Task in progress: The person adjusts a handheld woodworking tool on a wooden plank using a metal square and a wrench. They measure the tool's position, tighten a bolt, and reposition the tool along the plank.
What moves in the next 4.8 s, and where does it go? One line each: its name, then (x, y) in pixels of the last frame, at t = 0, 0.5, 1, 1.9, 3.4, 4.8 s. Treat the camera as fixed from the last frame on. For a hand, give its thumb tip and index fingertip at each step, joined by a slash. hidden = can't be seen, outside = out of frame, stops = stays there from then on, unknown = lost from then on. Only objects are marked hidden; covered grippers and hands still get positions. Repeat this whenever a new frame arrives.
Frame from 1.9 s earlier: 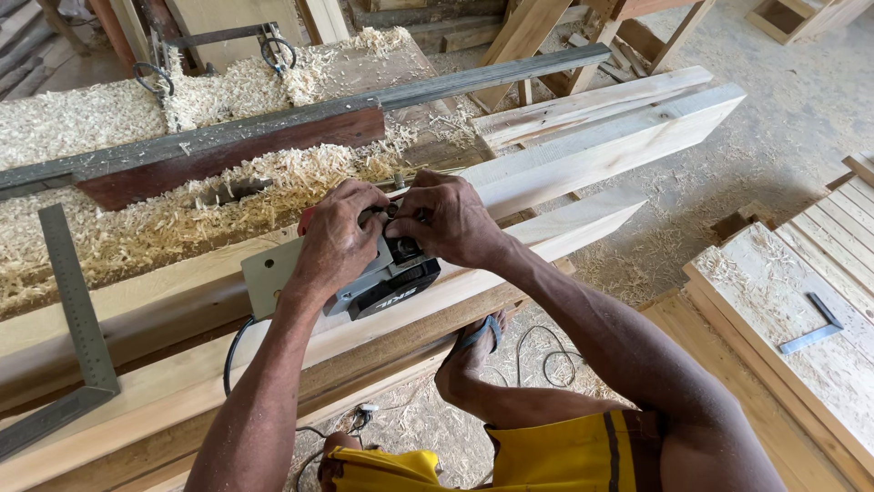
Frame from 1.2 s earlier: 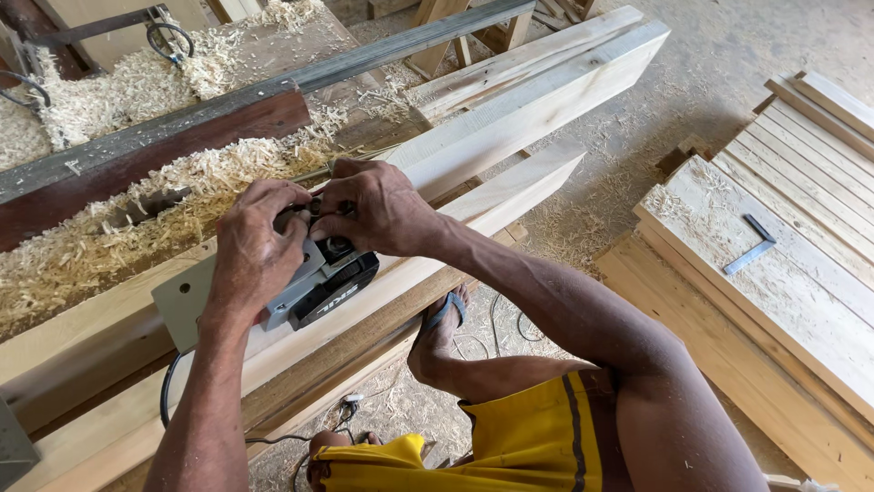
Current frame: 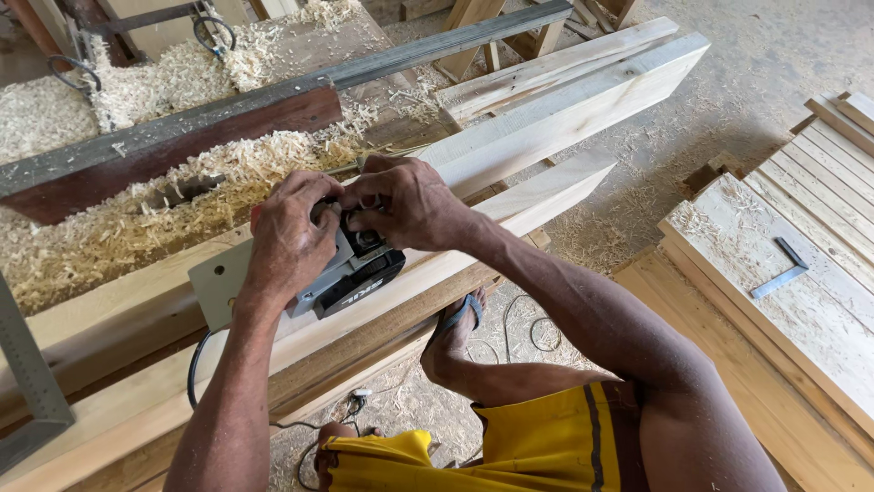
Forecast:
red and grey electric hand planer: (329, 262) (313, 251) (314, 256) (311, 252) (310, 262) (313, 261)
left hand: (336, 213)/(342, 197) (403, 338)/(411, 340) (470, 367)/(466, 372) (493, 391)/(492, 396) (342, 205)/(333, 192) (334, 205)/(336, 194)

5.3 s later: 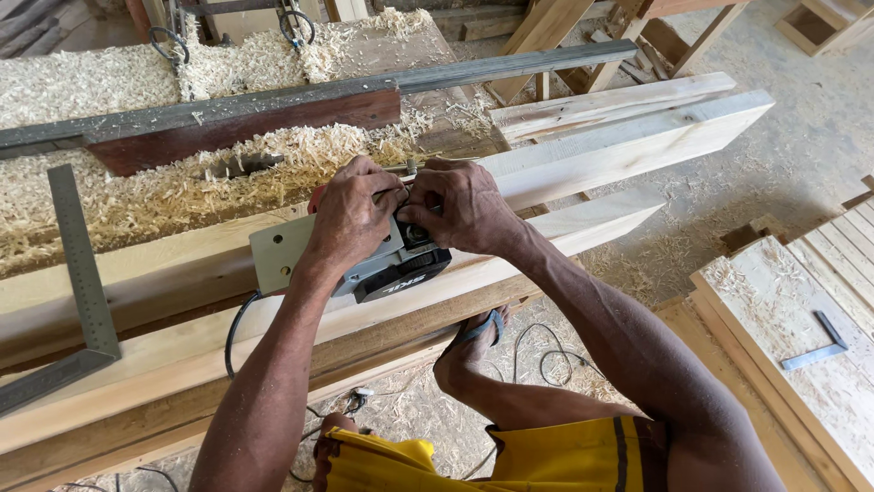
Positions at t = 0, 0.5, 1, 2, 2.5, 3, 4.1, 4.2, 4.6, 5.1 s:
metal try square: (90, 298) (90, 298) (90, 298) (90, 298) (90, 298) (90, 298) (90, 298) (90, 298) (90, 298) (78, 283)
red and grey electric hand planer: (373, 246) (374, 245) (369, 247) (373, 247) (370, 243) (371, 245) (374, 241) (374, 239) (373, 234) (364, 226)
left hand: (401, 196)/(401, 188) (398, 200)/(399, 192) (395, 203)/(395, 191) (405, 195)/(405, 186) (407, 191)/(405, 187) (401, 193)/(401, 188) (412, 192)/(414, 191) (408, 191)/(403, 196) (379, 171)/(416, 168) (68, 345)/(36, 351)
right hand: (408, 216)/(419, 206) (411, 211)/(414, 209) (408, 218)/(410, 210) (408, 210)/(419, 205) (412, 206)/(407, 203) (410, 208)/(419, 206) (418, 197)/(416, 196) (419, 199)/(419, 198) (421, 203)/(416, 201) (430, 273)/(428, 243)

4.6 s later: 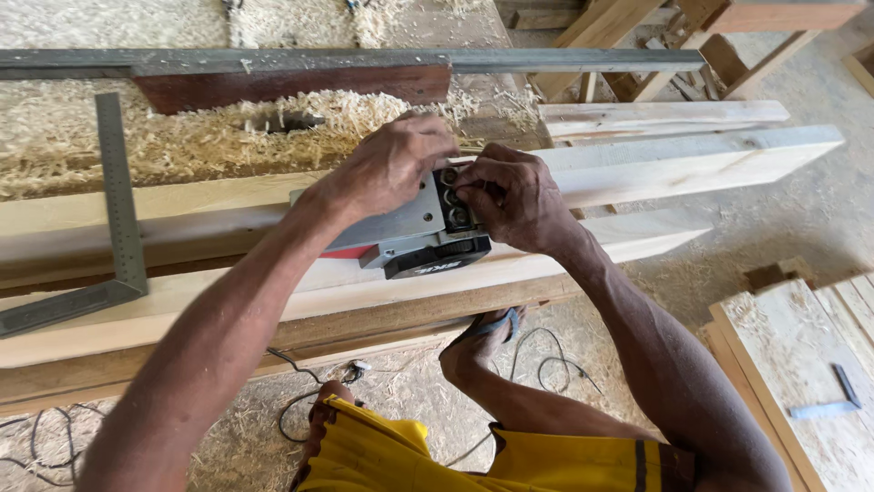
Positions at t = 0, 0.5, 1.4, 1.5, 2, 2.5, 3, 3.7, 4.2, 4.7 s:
metal try square: (123, 232) (113, 218) (346, 174) (372, 175) (396, 176) (402, 173) (366, 179) (375, 172) (388, 174) (392, 175)
left hand: (429, 150)/(467, 153) (97, 277)/(66, 278) (298, 178)/(311, 162) (326, 174)/(338, 159) (360, 179)/(373, 155) (372, 179)/(388, 155) (330, 195)/(303, 157) (353, 172)/(348, 165) stops
right hand: (468, 190)/(462, 187) (465, 263)/(469, 232) (473, 268)/(471, 245) (474, 268)/(468, 247) (475, 266)/(459, 248) (491, 160)/(486, 152) (492, 158)/(486, 159) (468, 265)/(467, 234) (467, 267)/(461, 242) (467, 266)/(454, 243)

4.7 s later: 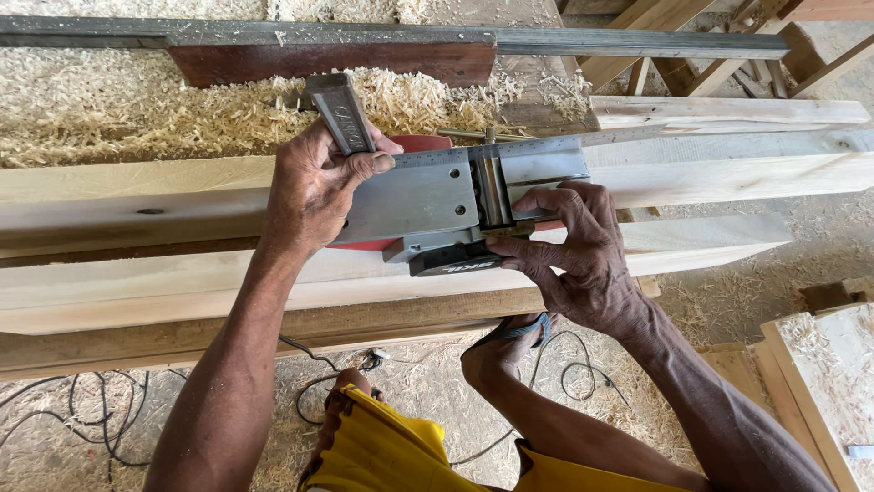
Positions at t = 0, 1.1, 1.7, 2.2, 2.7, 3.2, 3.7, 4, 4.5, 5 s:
metal try square: (426, 159) (423, 155) (427, 155) (427, 155) (431, 153) (433, 212) (434, 221) stops
left hand: (384, 159)/(379, 147) (382, 155)/(378, 146) (383, 159)/(381, 147) (386, 157)/(381, 148) (387, 157)/(381, 148) (380, 214)/(376, 197) (392, 222)/(383, 207) stops
right hand: (504, 271)/(491, 244) (558, 138)/(556, 140) (555, 143)/(552, 139) (558, 142)/(554, 141) (563, 143)/(555, 140) (583, 182)/(578, 186) (571, 197)/(573, 194) (571, 199)/(571, 195) stops

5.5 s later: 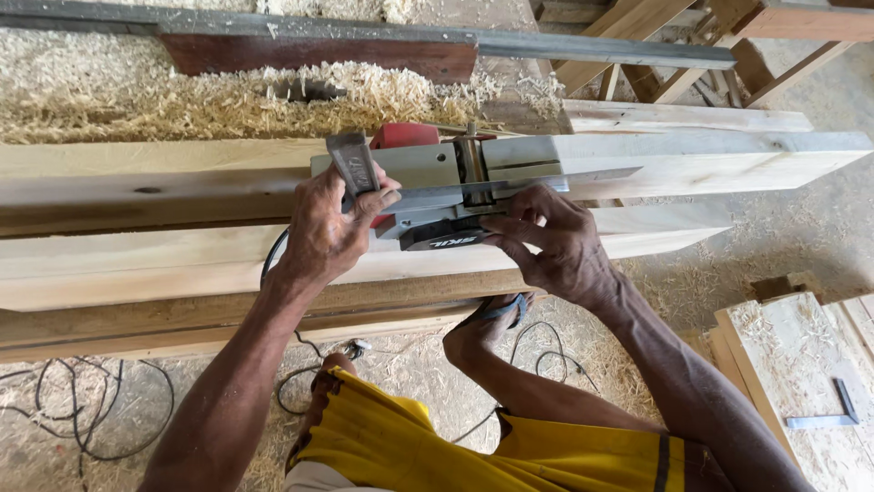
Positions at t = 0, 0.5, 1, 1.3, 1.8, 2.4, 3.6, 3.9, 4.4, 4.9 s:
metal try square: (426, 195) (423, 194) (425, 192) (426, 192) (427, 192) (428, 186) (425, 139) stops
left hand: (387, 192)/(381, 178) (388, 193)/(380, 182) (391, 193)/(383, 180) (393, 195)/(383, 182) (393, 195)/(383, 181) (382, 183)/(382, 178) (387, 138)/(386, 132) stops
right hand: (495, 243)/(489, 228) (484, 237)/(481, 216) (488, 236)/(474, 217) (486, 239)/(482, 212) (492, 236)/(475, 216) (488, 238)/(487, 214) (493, 235)/(482, 214) (496, 233)/(478, 215) (498, 235)/(477, 214) (538, 131)/(541, 110)

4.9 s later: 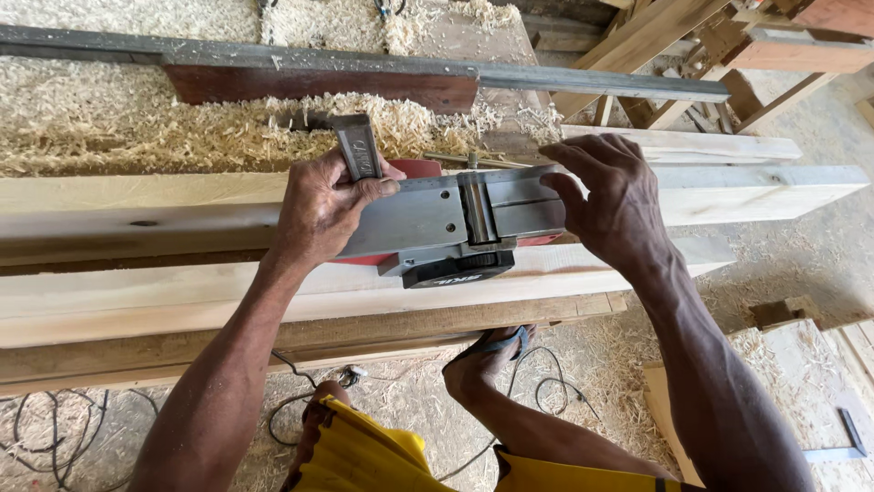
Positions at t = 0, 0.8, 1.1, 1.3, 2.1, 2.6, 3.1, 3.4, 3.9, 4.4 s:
metal try square: (430, 182) (427, 184) (428, 185) (429, 184) (426, 177) (429, 178) (430, 179) (427, 185) (433, 234) (432, 236)
left hand: (391, 186)/(389, 178) (391, 188)/(391, 183) (393, 187)/(390, 181) (390, 181)/(389, 176) (391, 181)/(386, 175) (392, 181)/(392, 175) (392, 182)/(392, 177) (389, 187)/(389, 179) (394, 236)/(391, 231) (394, 240)/(392, 231)
right hand: (544, 174)/(546, 154) (545, 172)/(538, 173) (543, 174)/(537, 174) (548, 171)/(540, 172) (486, 291)/(485, 262) (487, 284)/(480, 263) (487, 285)/(479, 265) (490, 284)/(479, 264) (501, 279)/(502, 263) (500, 279)/(485, 265)

